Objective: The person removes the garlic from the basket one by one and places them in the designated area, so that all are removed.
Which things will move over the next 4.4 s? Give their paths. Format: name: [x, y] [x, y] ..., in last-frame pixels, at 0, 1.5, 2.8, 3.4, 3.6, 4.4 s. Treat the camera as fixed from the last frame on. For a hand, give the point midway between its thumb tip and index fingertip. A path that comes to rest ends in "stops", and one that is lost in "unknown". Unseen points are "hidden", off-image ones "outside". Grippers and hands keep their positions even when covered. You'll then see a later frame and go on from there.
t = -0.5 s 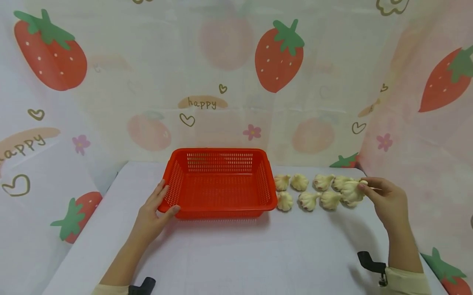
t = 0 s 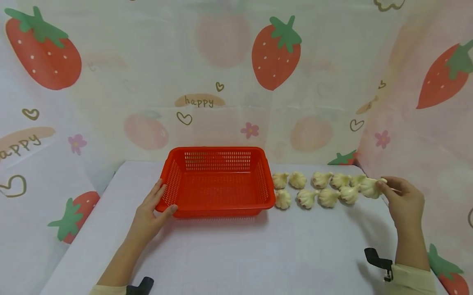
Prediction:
white garlic bulb: [370, 188] [369, 200] [364, 194] stops
right hand: [366, 178] [363, 187] [363, 186] [367, 184] [368, 185] unknown

